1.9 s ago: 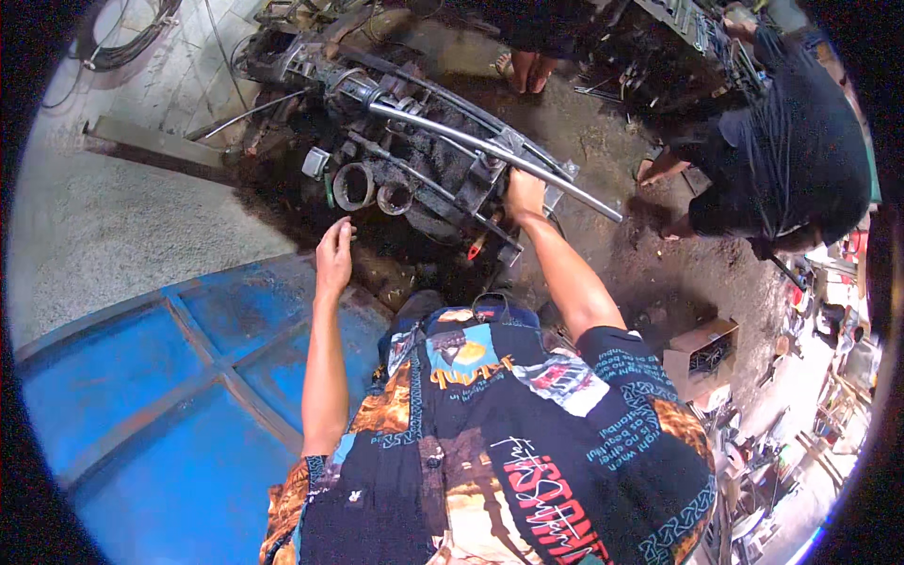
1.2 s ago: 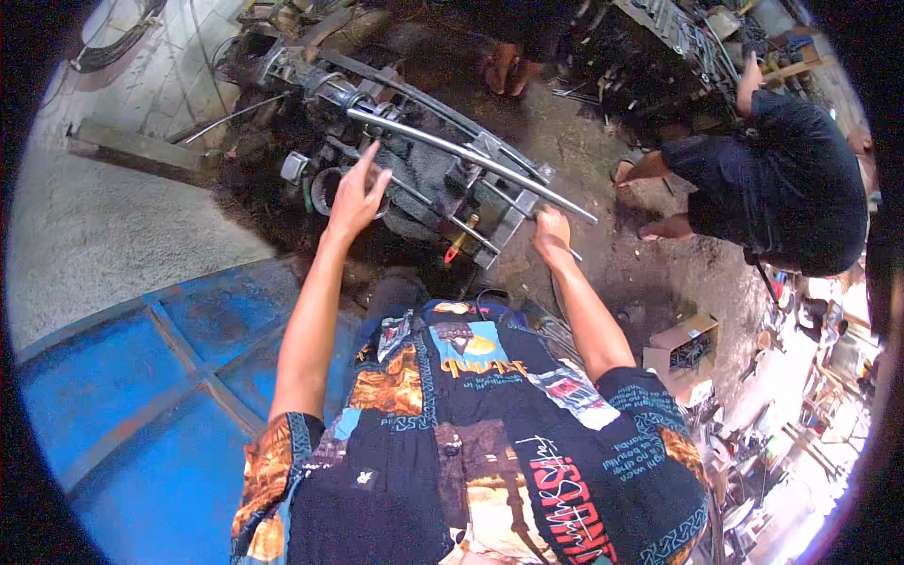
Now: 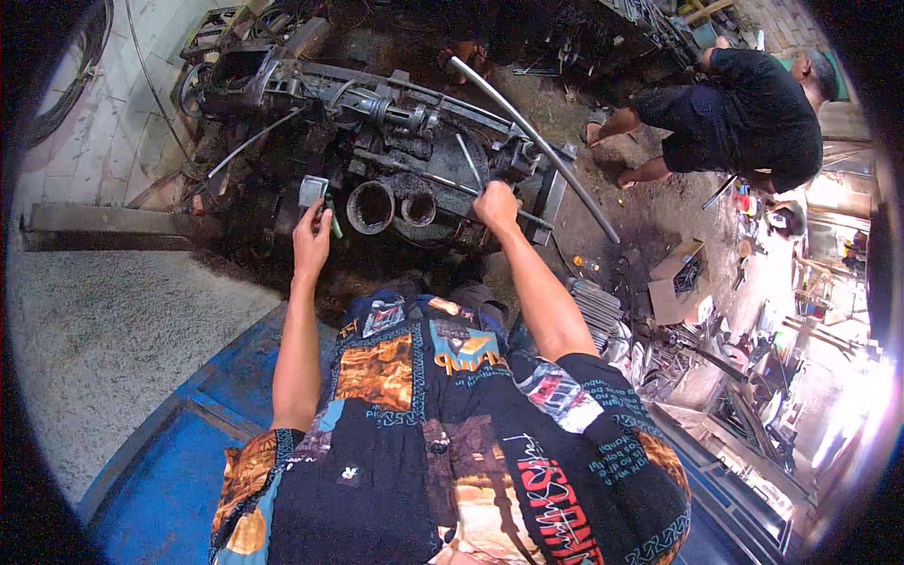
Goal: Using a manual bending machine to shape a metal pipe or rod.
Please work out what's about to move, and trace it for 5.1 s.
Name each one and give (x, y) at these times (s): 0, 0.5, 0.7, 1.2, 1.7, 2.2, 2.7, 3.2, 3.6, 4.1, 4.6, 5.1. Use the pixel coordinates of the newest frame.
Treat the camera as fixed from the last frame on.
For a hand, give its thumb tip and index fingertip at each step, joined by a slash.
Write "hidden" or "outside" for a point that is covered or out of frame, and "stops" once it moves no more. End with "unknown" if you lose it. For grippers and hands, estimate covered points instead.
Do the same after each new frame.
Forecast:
short steel rod with threaded ends: (480, 181) (460, 148) (466, 137) (514, 136) (533, 130) (525, 126) (495, 137) (538, 173) (608, 226) (607, 346) (556, 357) (544, 328)
left hand: (329, 211)/(322, 200) (333, 206)/(329, 197) (330, 209)/(326, 199) (326, 183)/(328, 173) (330, 104)/(354, 77) (316, 105)/(342, 82) unknown
right hand: (479, 199)/(486, 197) (467, 169)/(471, 159) (462, 153)/(467, 141) (500, 141)/(502, 142) (546, 135)/(541, 138) (504, 138)/(513, 135) (490, 157)/(499, 148) (530, 186)/(541, 182) (598, 231)/(603, 234) (603, 343)/(601, 347) (557, 354)/(551, 359) (545, 323)/(539, 328)

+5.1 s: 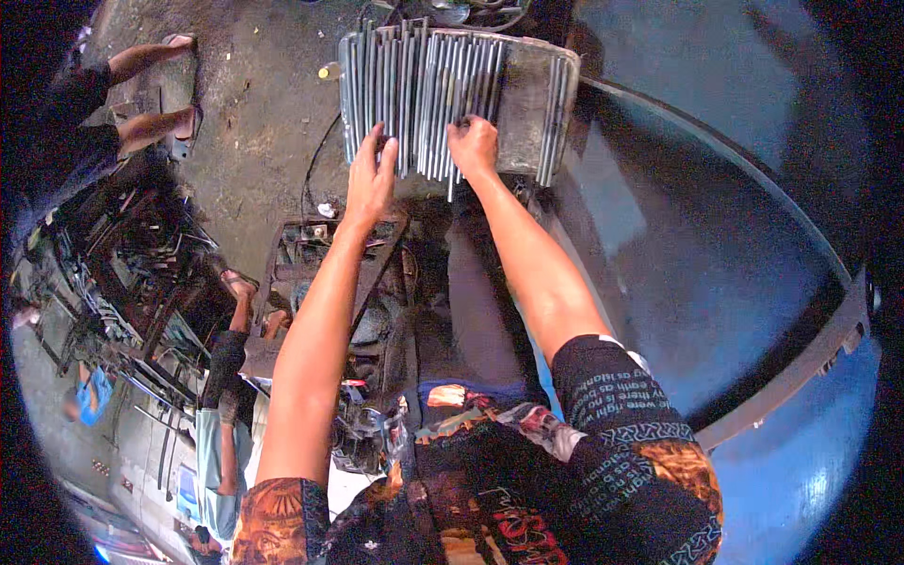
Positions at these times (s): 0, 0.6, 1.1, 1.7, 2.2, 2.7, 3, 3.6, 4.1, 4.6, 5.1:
long steel vise handle bar: (280, 476) (280, 476) (280, 476) (280, 476) (280, 476) (280, 476) (280, 476) (280, 476) (280, 476) (276, 458) (265, 456)
short steel rod with threaded ends: (458, 127) (440, 111) (452, 107) (452, 107) (452, 107) hidden hidden hidden hidden hidden hidden
short steel rod: (548, 113) (548, 113) (548, 113) (555, 114) (531, 128) (251, 386) (265, 505) (310, 520) (313, 447) (289, 414) (266, 392)
left hand: (393, 142)/(378, 124) (385, 163)/(369, 145) (404, 166)/(390, 147) (427, 164)/(412, 144) (393, 174)/(383, 154) (231, 334)/(215, 309) (243, 437)/(228, 426) (294, 469)/(290, 460) (295, 448)/(279, 452) (299, 433)/(296, 438) (291, 433)/(292, 438)
right hand: (449, 127)/(463, 126) (435, 114)/(446, 113) (503, 109)/(514, 105) (529, 119)/(541, 112) (520, 128)/(526, 120) (336, 261)/(334, 233) (283, 409)/(270, 396) (312, 460)/(298, 449) (326, 395)/(319, 375) (305, 364)/(303, 346) (277, 354)/(274, 338)

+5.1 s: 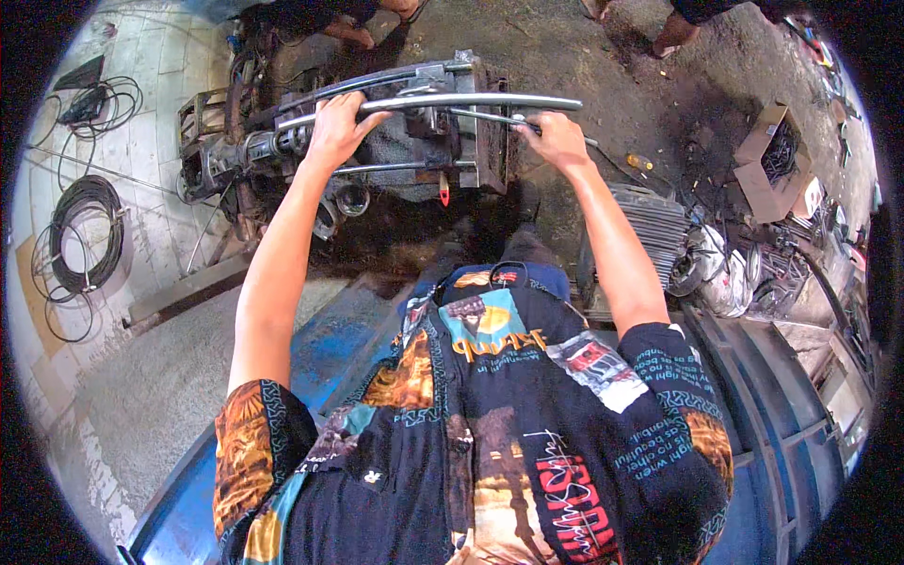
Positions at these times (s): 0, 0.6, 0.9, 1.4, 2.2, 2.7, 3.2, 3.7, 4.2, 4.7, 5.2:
long steel vise handle bar: (431, 99) (422, 98) (418, 101) (419, 98) (414, 100) (449, 91) (457, 117) (482, 96) (435, 93) (407, 107) (425, 82)
short steel rod: (514, 123) (486, 115) (447, 111) (456, 110) (426, 125) stops
left hand: (387, 115)/(359, 109) (385, 115)/(363, 102) (331, 130)/(323, 111) (331, 125)/(326, 107) (311, 127)/(293, 102) (273, 169)/(261, 152) (277, 169)/(266, 151) (351, 164)/(337, 136) (424, 212)/(414, 207) (372, 188)/(361, 197) (351, 146)/(343, 149)
right hand: (520, 129)/(527, 123) (488, 122)/(492, 113) (471, 115)/(461, 91) (484, 115)/(476, 91) (459, 97)/(475, 65) (402, 110)/(417, 99) (446, 141)/(485, 145) (496, 65)/(508, 76) outside outside outside/(551, 3)

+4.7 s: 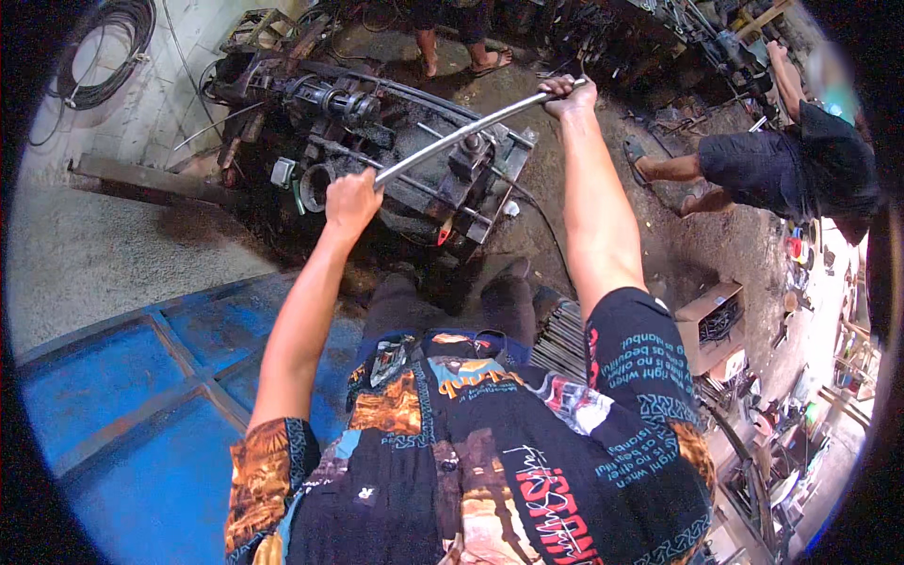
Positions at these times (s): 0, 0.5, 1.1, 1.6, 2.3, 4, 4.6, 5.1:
long steel vise handle bar: (459, 133) (475, 124) (495, 124) (470, 132) stops
small red-handled brush: (446, 230) (446, 230) (446, 230) (446, 230) (462, 231) (403, 146) (459, 233) (459, 227)
left hand: (382, 182)/(367, 184) (385, 136)/(376, 135) (409, 100)/(403, 100) (399, 126)/(400, 107) (342, 190)/(339, 159) (323, 173)/(319, 145) (329, 198)/(328, 170) (320, 193)/(317, 166)
right hand: (578, 72)/(573, 81) (622, 114)/(611, 120) (648, 171)/(631, 168) (642, 197)/(616, 174) (464, 229)/(473, 242) (408, 167)/(421, 164) (451, 240)/(472, 223) (416, 225)/(428, 218)

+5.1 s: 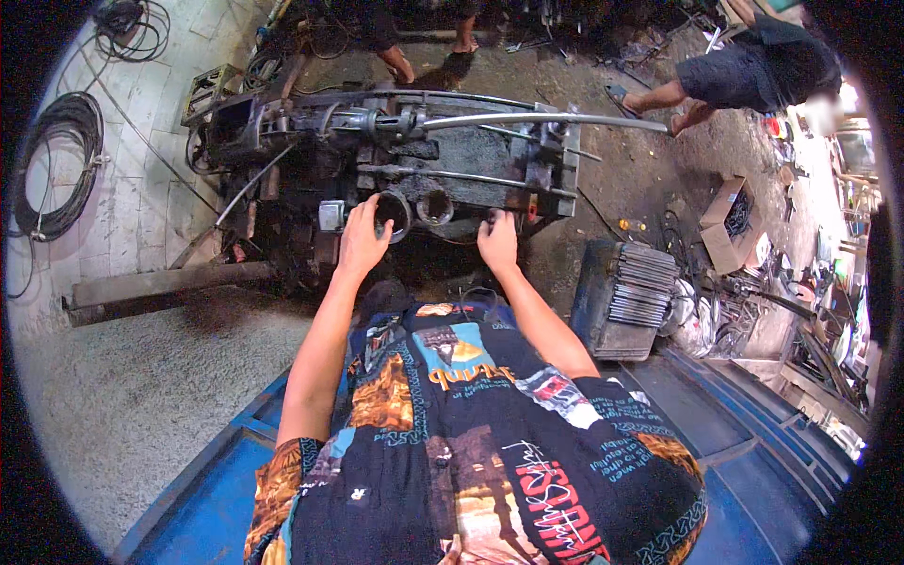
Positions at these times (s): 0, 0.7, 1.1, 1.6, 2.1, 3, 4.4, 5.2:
thin metal rod: (251, 182) (251, 182) (251, 182) (247, 190) (204, 169) (194, 183) (209, 184) (221, 163)
small dark cup: hidden hidden hidden (251, 219) (264, 178) (199, 134) (228, 121) (228, 119)
left hand: (388, 222)/(375, 195) (323, 229)/(318, 212) (298, 229)/(290, 214) (263, 218)/(253, 205) (269, 201)/(269, 179) (206, 144)/(203, 135) (230, 134)/(222, 136) (233, 128)/(226, 131)
right hand: (487, 222)/(495, 211) (359, 203)/(371, 198) (315, 180)/(313, 196) (289, 170)/(287, 179) (266, 163)/(267, 160) (235, 194)/(251, 182) (258, 173)/(251, 175) (262, 168)/(268, 171)

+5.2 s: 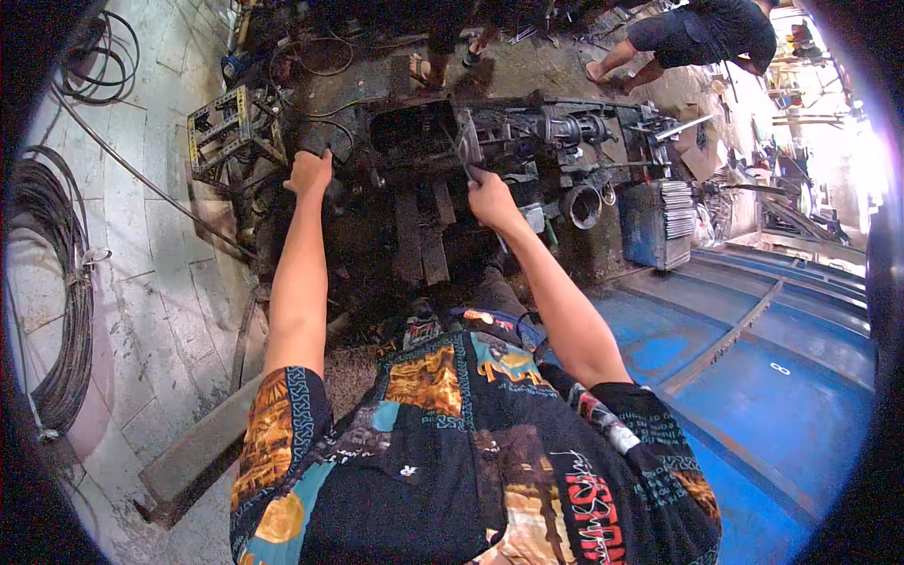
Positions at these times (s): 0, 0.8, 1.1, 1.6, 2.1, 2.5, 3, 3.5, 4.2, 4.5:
long steel vise handle bar: (684, 126) (684, 126) (684, 126) (684, 126) (684, 126) (684, 126) (684, 126) (687, 128) (663, 121) (665, 121)
thin metal rod: (473, 177) (494, 199) (559, 203) (570, 182) (566, 195) stops
green-handled lever: (551, 234) (551, 234) (551, 234) (551, 234) (551, 234) (551, 234) (551, 234) (551, 234) (522, 234) (524, 229)
small dark cup: (314, 143) (309, 161) (386, 214) (394, 213) (394, 213) (424, 212) hidden hidden hidden hidden
left hand: (329, 152)/(307, 161) (327, 163)/(297, 168) (401, 223)/(368, 216) (407, 219)/(385, 206) (402, 225)/(382, 206) (448, 230)/(426, 212) (525, 210)/(518, 189) (562, 187)/(552, 168) (530, 235)/(518, 241) (528, 230)/(531, 239)
right hand: (470, 183)/(466, 187) (497, 212)/(494, 198) (558, 217)/(554, 202) (558, 188)/(555, 183) (538, 181)/(533, 186) (576, 184)/(565, 190) (618, 206)/(611, 204) (666, 132)/(665, 126) (662, 110)/(658, 113) (663, 110)/(659, 114)

